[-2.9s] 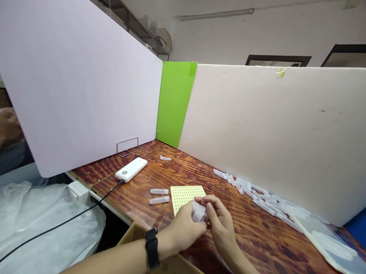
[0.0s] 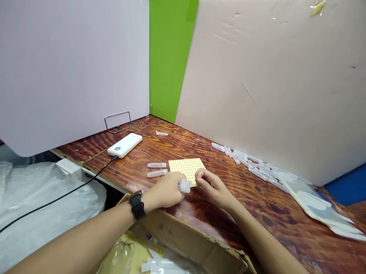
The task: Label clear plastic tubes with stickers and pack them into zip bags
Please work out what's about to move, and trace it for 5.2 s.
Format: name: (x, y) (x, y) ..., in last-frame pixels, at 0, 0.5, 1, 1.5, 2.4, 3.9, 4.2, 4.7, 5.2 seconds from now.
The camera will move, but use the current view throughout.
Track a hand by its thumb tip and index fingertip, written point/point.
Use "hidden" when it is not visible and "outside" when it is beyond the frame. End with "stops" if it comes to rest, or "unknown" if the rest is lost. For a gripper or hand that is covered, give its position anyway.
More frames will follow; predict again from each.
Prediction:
bunch of clear plastic tubes: (184, 186) (185, 182) (184, 178) (184, 178) (189, 195) (189, 195) (190, 192) stops
left hand: (180, 192)/(183, 193) (182, 193)/(186, 188) (191, 190)/(185, 184) (188, 188)/(185, 182) (183, 198)/(192, 198) (182, 199)/(190, 199) (184, 196)/(189, 197) (187, 191)/(190, 192) (184, 190)/(189, 191)

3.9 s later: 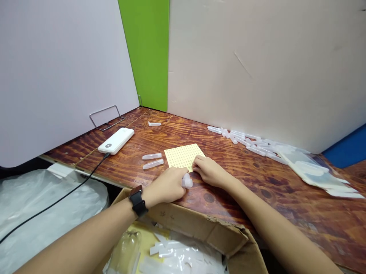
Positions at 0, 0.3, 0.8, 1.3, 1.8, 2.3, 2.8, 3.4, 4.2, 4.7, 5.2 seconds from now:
left hand: (179, 186)/(187, 184) (180, 182)/(185, 183) (183, 177)/(186, 178) (180, 177)/(185, 177) (181, 180)/(186, 181) (181, 185)/(189, 185) (181, 185)/(189, 184) (180, 185)/(186, 184) (186, 185)/(188, 180) (185, 187)/(188, 181) (186, 187)/(194, 183)
right hand: (195, 168)/(195, 172) (195, 165)/(197, 169) (192, 168)/(196, 175) (189, 168)/(192, 169) (196, 161)/(195, 163) (199, 169)/(196, 173) (199, 170)/(197, 174) (197, 167)/(199, 170) (194, 168)/(196, 175) (193, 168)/(195, 175) (190, 173)/(188, 175)

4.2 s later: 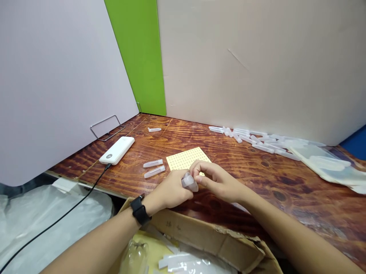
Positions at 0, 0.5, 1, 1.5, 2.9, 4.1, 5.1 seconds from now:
left hand: (189, 193)/(191, 187) (189, 194)/(191, 188) (189, 194)/(197, 190) (185, 194)/(190, 193) (185, 194)/(190, 193) (188, 192)/(188, 186) (186, 184)/(185, 183)
right hand: (194, 176)/(197, 183) (193, 176)/(197, 182) (191, 181)/(189, 183) (207, 170)/(203, 174) (207, 174)/(204, 179) (198, 177)/(201, 183) (191, 173)/(193, 175)

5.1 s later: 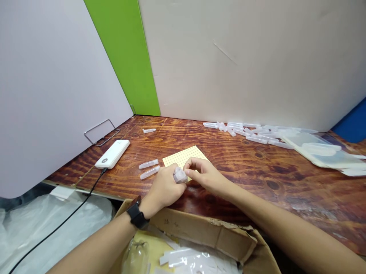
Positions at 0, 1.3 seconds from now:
bunch of clear plastic tubes: (180, 176) (132, 149)
left hand: (180, 182)/(178, 181) (134, 154)/(133, 152)
right hand: (183, 171)/(186, 172) (204, 144)/(202, 146)

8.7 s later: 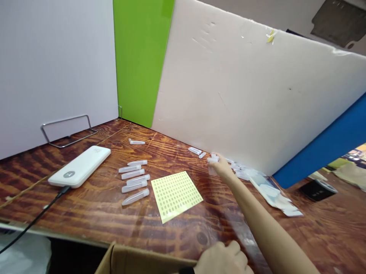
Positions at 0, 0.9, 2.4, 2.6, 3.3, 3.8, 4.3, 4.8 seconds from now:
bunch of clear plastic tubes: (213, 159) (215, 182) (246, 184) (231, 201) (230, 221) (192, 211) (181, 197) (185, 194)
left hand: outside outside (227, 222)/(218, 192) (233, 240)/(218, 184) (238, 251)/(228, 198) (202, 210)/(202, 205) (186, 203)/(184, 199) (182, 204)/(184, 197)
right hand: (205, 159)/(208, 158) (207, 185)/(212, 177) (224, 187)/(233, 168) (208, 220)/(224, 179) (224, 243)/(219, 193) (196, 206)/(186, 189) (188, 200)/(190, 202) (195, 204)/(191, 205)

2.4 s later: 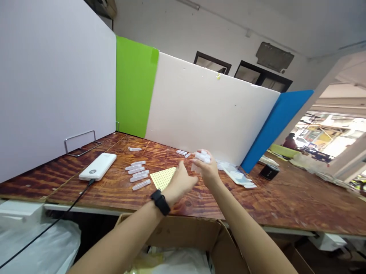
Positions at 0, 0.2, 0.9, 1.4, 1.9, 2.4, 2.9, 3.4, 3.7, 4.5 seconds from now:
bunch of clear plastic tubes: (203, 158) (193, 162) (197, 176) (179, 182) (173, 180) (175, 179) (175, 179) (175, 179) (176, 175) (187, 176)
left hand: (197, 180)/(193, 168) (195, 179)/(189, 159) (202, 191)/(196, 167) (185, 182)/(186, 179) (177, 184)/(175, 182) (174, 186)/(175, 181) (172, 185)/(175, 180) (172, 186)/(175, 181) (172, 179)/(177, 176) (186, 172)/(188, 168)
right hand: (192, 159)/(198, 152) (182, 166)/(189, 152) (192, 182)/(191, 164) (180, 174)/(175, 170) (178, 184)/(179, 185) (183, 186)/(180, 187) (184, 187)/(180, 190) (186, 181)/(186, 183) (188, 163)/(189, 166) (195, 177)/(195, 183)

